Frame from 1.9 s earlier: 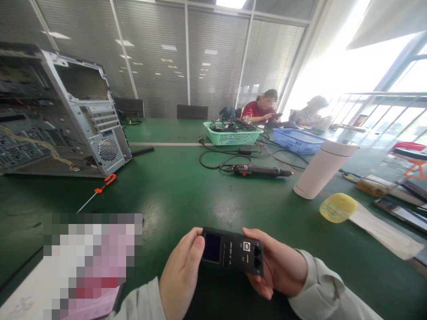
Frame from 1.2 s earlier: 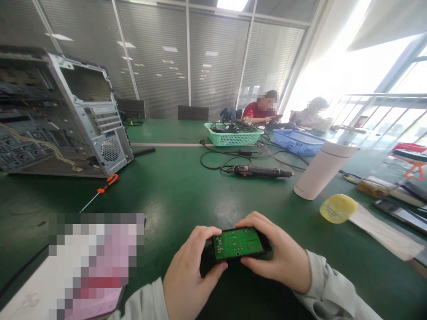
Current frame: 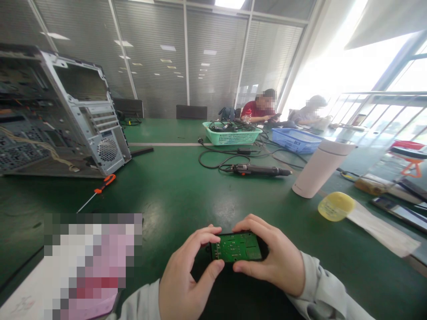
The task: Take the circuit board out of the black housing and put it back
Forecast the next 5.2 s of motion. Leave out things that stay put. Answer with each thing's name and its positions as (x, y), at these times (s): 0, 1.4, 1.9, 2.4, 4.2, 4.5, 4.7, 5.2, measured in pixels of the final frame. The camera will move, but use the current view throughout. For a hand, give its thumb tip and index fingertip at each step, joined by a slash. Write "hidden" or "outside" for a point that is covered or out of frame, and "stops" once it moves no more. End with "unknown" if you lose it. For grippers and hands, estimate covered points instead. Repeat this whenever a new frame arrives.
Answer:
black plastic housing: (236, 249) (248, 257) (245, 224) (241, 227) hidden (410, 277) stops
green circuit board with display: (237, 247) (223, 251) (197, 231) (197, 229) (200, 229) (200, 221) (203, 223) (212, 248)
left hand: (216, 257)/(220, 245) (214, 250)/(218, 250) (186, 231)/(197, 234) (184, 222)/(198, 228) (186, 229)/(196, 231) (194, 224)/(200, 221) (201, 227)/(201, 221) (211, 251)/(213, 239)
right hand: (231, 265)/(233, 237) (242, 264)/(230, 229) (247, 216)/(245, 215) (245, 226)/(225, 236) unknown

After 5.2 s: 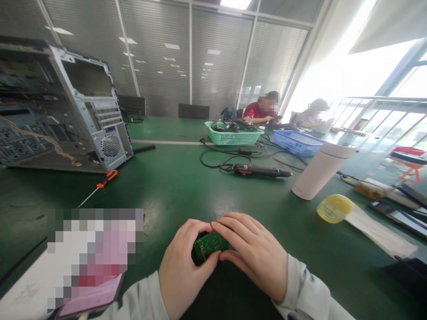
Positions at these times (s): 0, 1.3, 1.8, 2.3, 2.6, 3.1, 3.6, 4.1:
green circuit board with display: (212, 244) (229, 249) (227, 248) (227, 247) (227, 246) (227, 249) stops
left hand: (211, 247)/(214, 235) (218, 257)/(211, 229) (220, 260)/(211, 232) (220, 257)/(212, 231) (220, 257)/(211, 229) (220, 260)/(211, 228) (221, 260)/(212, 231) (227, 265)/(212, 230)
right hand: (217, 249)/(211, 225) (232, 229)/(219, 237) (233, 231)/(220, 242) (234, 231)/(219, 236) (233, 232)/(214, 240) (230, 231)/(212, 236) (235, 233)/(218, 232) (232, 233)/(214, 242)

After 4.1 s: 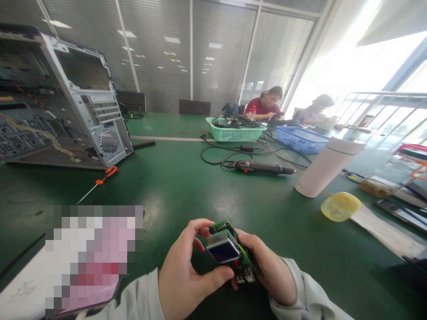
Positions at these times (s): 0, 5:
black plastic housing: (414, 276) (317, 247)
green circuit board with display: (231, 250) (317, 242)
left hand: (228, 265)/(212, 228) (211, 249)/(216, 230)
right hand: (234, 232)/(214, 240) (339, 268)/(317, 237)

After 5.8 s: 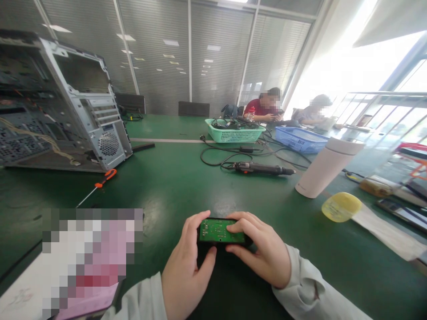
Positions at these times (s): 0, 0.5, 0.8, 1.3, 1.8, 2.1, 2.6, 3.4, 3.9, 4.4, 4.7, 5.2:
black plastic housing: (225, 236) (236, 262) (236, 263) (233, 252) (226, 244) (226, 240) (232, 241) (239, 247) (241, 247) (243, 252) (245, 260) (251, 265)
green circuit board with display: (222, 231) (222, 246) (222, 255) (221, 243) (222, 237) (222, 233) (227, 236) (235, 241) (234, 238) (234, 239) (233, 249) (231, 256)
left hand: (207, 243)/(207, 215) (217, 248)/(221, 233) (202, 229)/(214, 236) (202, 228)/(215, 233) (198, 228)/(205, 212) (209, 239)/(212, 218) (215, 247)/(215, 226) (217, 246)/(221, 236) (217, 241)/(218, 228) (216, 239)/(218, 234) (222, 256)/(222, 240) (230, 261)/(226, 263)
right hand: (228, 243)/(229, 234) (234, 235)/(238, 243) (232, 235)/(233, 272) (235, 232)/(227, 261) (232, 228)/(231, 238) (229, 246)/(226, 228) (225, 250)/(226, 225) (238, 252)/(231, 231) (236, 254)/(230, 221) (236, 247)/(233, 235) (235, 255)/(237, 248) (234, 267)/(226, 236)

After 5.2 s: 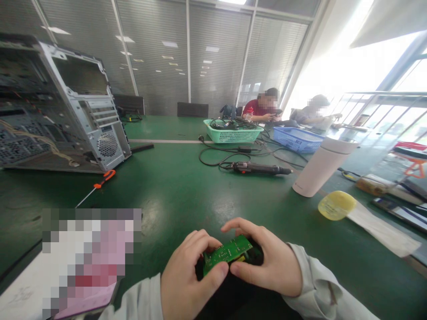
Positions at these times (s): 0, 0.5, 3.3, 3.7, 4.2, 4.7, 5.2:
black plastic housing: (240, 258) (236, 264) (415, 279) stops
green circuit board with display: (227, 253) (216, 242) (203, 219) (209, 223) (214, 243) (221, 241) (225, 237)
left hand: (226, 258)/(223, 261) (205, 230)/(213, 243) (192, 217)/(205, 230) (210, 232)/(207, 224) (212, 251)/(215, 234) (210, 252)/(217, 229) (213, 251)/(208, 216)
right hand: (230, 264)/(222, 235) (231, 265)/(228, 205) unknown

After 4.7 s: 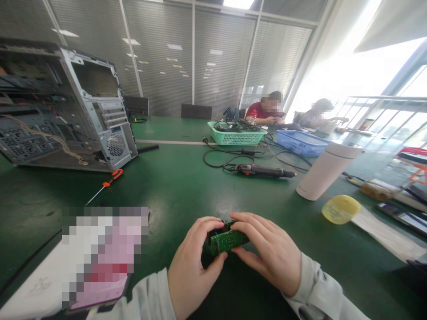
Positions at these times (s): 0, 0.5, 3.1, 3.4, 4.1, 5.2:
black plastic housing: (414, 276) (414, 276) hidden (332, 239) (226, 230) (238, 247)
green circuit board with display: (229, 240) (233, 236) hidden (331, 233) (224, 225) (226, 255)
left hand: (217, 251)/(224, 229) (220, 249)/(216, 215) (211, 242)/(219, 228) (211, 242)/(215, 221) (214, 235)/(212, 217) (219, 234)/(219, 244)

